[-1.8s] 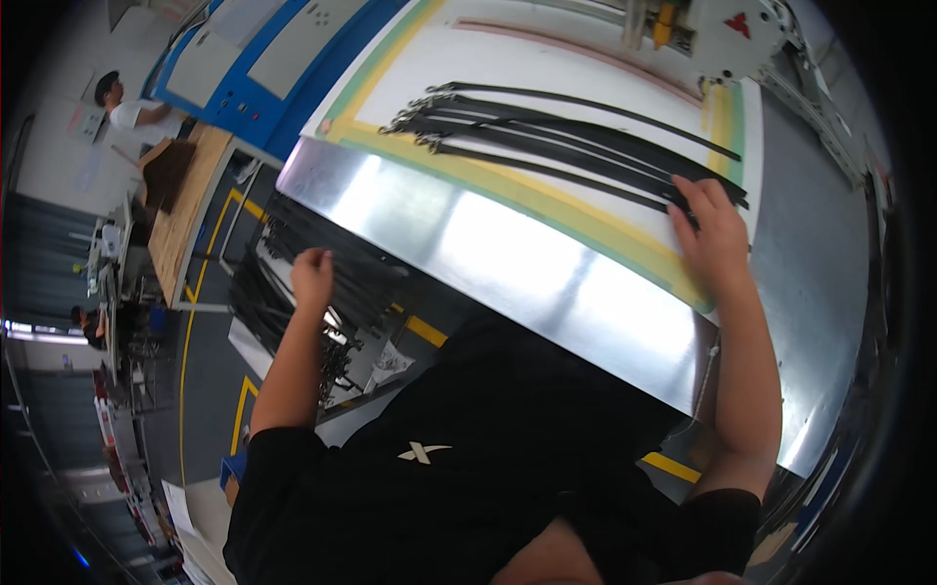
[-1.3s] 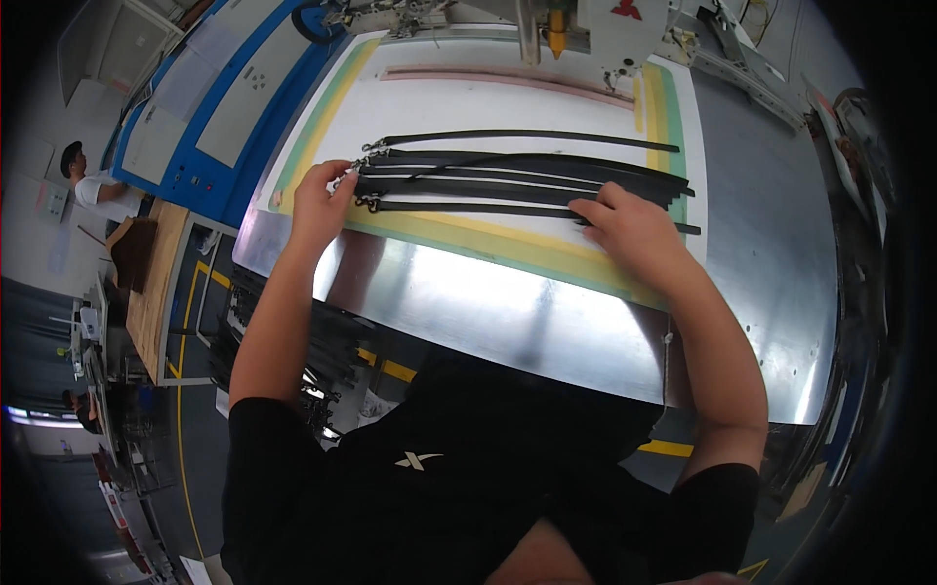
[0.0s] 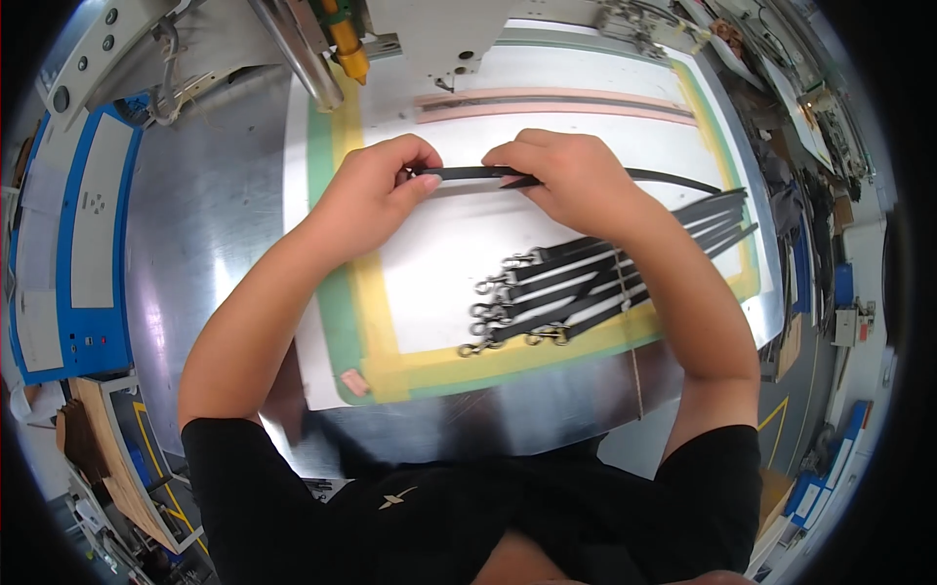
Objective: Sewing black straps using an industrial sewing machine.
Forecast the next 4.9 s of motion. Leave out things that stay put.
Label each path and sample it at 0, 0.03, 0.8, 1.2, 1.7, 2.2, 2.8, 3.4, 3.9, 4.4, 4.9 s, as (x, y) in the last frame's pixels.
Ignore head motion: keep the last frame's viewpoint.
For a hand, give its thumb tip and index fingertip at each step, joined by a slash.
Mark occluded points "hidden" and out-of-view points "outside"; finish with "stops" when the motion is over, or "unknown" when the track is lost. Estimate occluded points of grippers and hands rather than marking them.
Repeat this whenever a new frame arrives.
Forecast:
black strap with metal snap hook: (564, 173) (563, 171) (517, 106) (526, 105) (526, 107) (519, 108) (538, 108) (553, 102) (528, 106) (549, 107) (554, 105)
small black thread snips: (520, 183) (520, 181) (480, 123) (476, 128) (468, 134) (459, 133) (447, 131) (465, 71) (636, 76) hidden hidden
left hand: (435, 184)/(432, 175) (434, 182)/(431, 173) (394, 136)/(391, 119) (385, 137)/(407, 119) (385, 139)/(412, 118) (373, 141)/(405, 113) (371, 147)/(400, 114) (374, 145)/(401, 112) (368, 145)/(396, 113) stops
right hand: (523, 183)/(495, 160) (523, 181)/(494, 160) (492, 113)/(456, 107) (494, 114)/(459, 111) (483, 117)/(453, 116) (469, 117)/(434, 116) (461, 123)/(431, 117) (451, 110)/(481, 72) (615, 112)/(645, 91) (674, 120)/(708, 127) (694, 132)/(689, 121)

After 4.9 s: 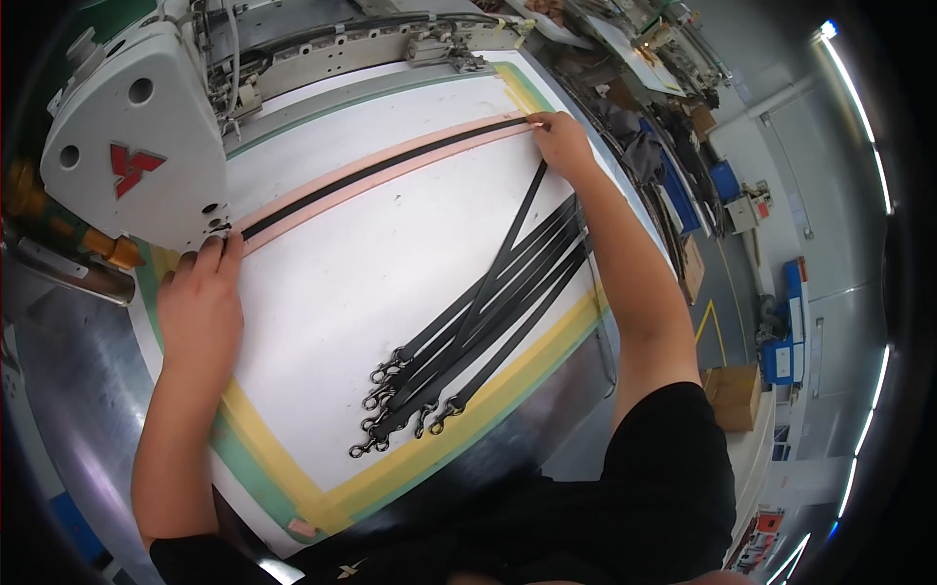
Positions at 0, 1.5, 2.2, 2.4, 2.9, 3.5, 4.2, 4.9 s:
black strap with metal snap hook: (388, 162) (359, 173) (362, 172) (362, 170) (357, 172) (353, 173) (348, 175) (356, 169)
left hand: (219, 281)/(228, 235) (256, 282)/(228, 248) (253, 287)/(223, 251) (258, 290)/(221, 241) (257, 290)/(221, 241) (259, 292)/(221, 242) (260, 290)/(221, 244) (264, 280)/(225, 246)
right hand: (539, 132)/(531, 121) (295, 239)/(278, 238) (290, 238)/(276, 242) (294, 236)/(267, 235) (287, 234)/(275, 237) (291, 236)/(268, 233) (289, 236)/(278, 233) (305, 225)/(282, 212)

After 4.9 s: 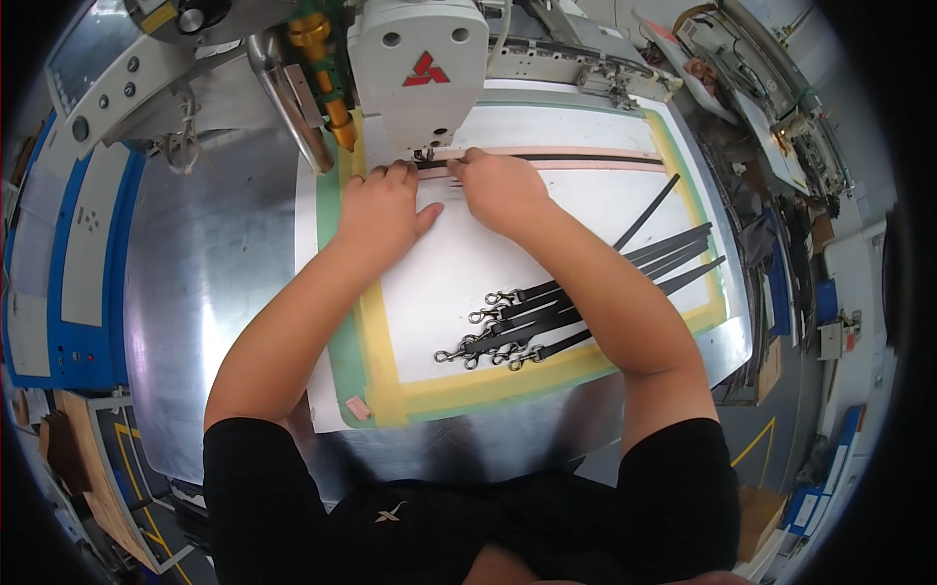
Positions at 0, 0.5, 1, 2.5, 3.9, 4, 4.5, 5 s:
black strap with metal snap hook: (531, 156) (536, 155) (524, 154) (522, 151) (477, 155) (469, 155) (431, 158) (415, 161)
small black thread snips: (457, 183) (481, 178) (555, 171) (598, 171) (582, 173) (576, 172) (570, 180) (564, 177)
left hand: (434, 210)/(410, 174) (452, 206)/(429, 165) (463, 207)/(429, 163) (523, 199)/(489, 157) (556, 195)/(527, 154) (555, 196)/(526, 154) (548, 193)/(524, 155) (515, 195)/(494, 159)
right hand: (480, 183)/(462, 168) (499, 180)/(481, 166) (572, 171)/(545, 158) (616, 171)/(587, 159) (602, 174)/(578, 160) (596, 175)/(572, 160) (582, 180)/(560, 164) (582, 179)/(557, 158)

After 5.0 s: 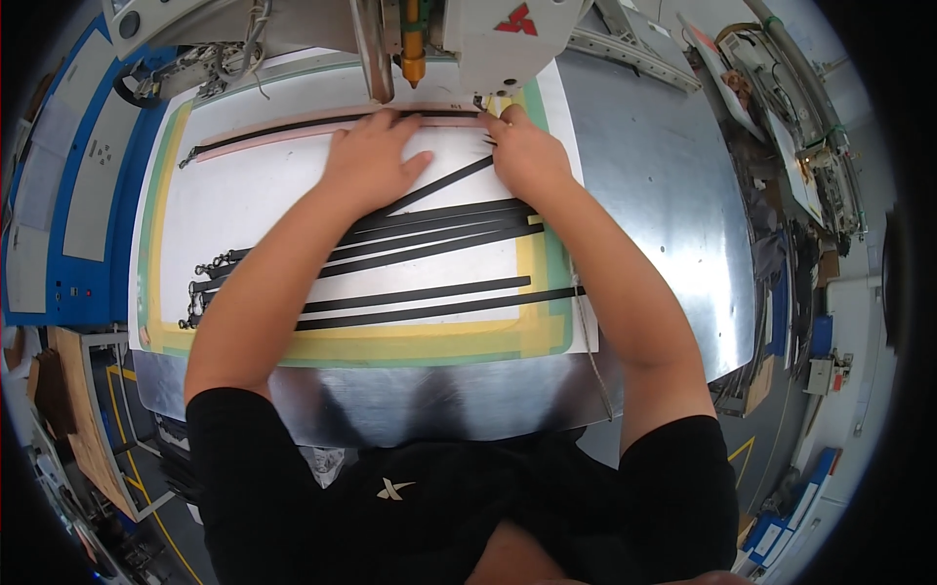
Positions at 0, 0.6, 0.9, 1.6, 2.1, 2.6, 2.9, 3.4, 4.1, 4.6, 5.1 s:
black strap with metal snap hook: (325, 121) (388, 115) (391, 112) (377, 114) (381, 111) (388, 110) (385, 111) (400, 113) (445, 107) (432, 106) (437, 108)
small black thread snips: (490, 140) (551, 140) (548, 125) (552, 112) (541, 131) (542, 130) (555, 136) (562, 246) (419, 142) (379, 132) (377, 137)
left hand: (422, 155)/(411, 118) (268, 157)/(257, 135) (268, 156)/(258, 132) (266, 148)/(250, 132) (264, 142)/(246, 133) (272, 144)/(251, 130) (277, 147)/(257, 128) (296, 168)/(287, 131) (350, 162)/(341, 117) (324, 153)/(324, 119) (329, 155)/(332, 122)
right hand: (509, 144)/(487, 120) (562, 144)/(545, 122) (555, 136)/(551, 113) (549, 123)/(552, 108) (552, 141)/(538, 118) (551, 137)/(538, 119) (557, 144)/(548, 125) (553, 238)/(556, 223) (409, 138)/(423, 137) (387, 129)/(383, 122) (387, 134)/(381, 128)

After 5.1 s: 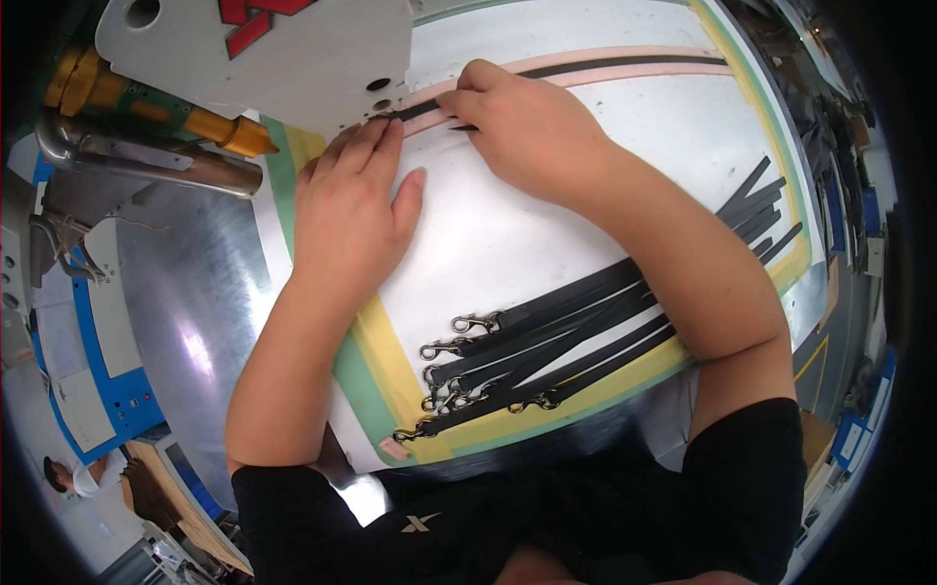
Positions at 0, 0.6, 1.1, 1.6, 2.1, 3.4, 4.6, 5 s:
small black thread snips: (466, 129) (462, 133) (457, 141) (476, 135) (477, 137) (452, 144) (572, 82) (584, 79)
left hand: (409, 174)/(393, 126) (398, 171)/(380, 123) (402, 171)/(380, 123) (412, 172)/(388, 125) (413, 170)/(387, 124) (423, 168)/(384, 124) (466, 148)/(406, 107) (489, 146)/(415, 107)
right hand: (482, 121)/(465, 115) (483, 123)/(466, 116) (477, 131)/(441, 113) (480, 133)/(442, 108) (478, 132)/(443, 107) (468, 139)/(443, 105) (593, 81)/(554, 68) (605, 80)/(571, 71)

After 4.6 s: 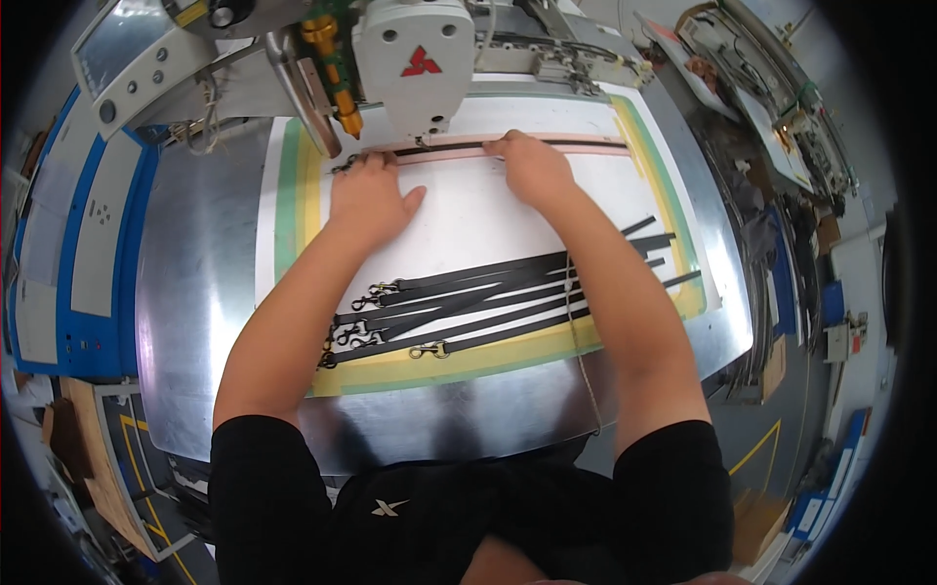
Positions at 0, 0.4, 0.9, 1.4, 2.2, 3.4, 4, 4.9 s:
black strap with metal snap hook: (483, 143) (480, 144) (479, 147) (457, 147) (401, 152) (344, 162) (348, 160) (325, 166)
left hand: (416, 191)/(386, 157) (431, 192)/(392, 159) (477, 187)/(445, 149) (458, 187)/(424, 152) (481, 178)/(452, 150) (474, 183)/(450, 148) (361, 186)/(343, 168) (219, 185)/(201, 200)
right hand: (512, 159)/(490, 149) (523, 160)/(502, 153) (507, 165)/(487, 154) (561, 163)/(534, 148) (522, 165)/(498, 151) (515, 166)/(503, 153) (511, 164)/(507, 155) (504, 171)/(499, 161)

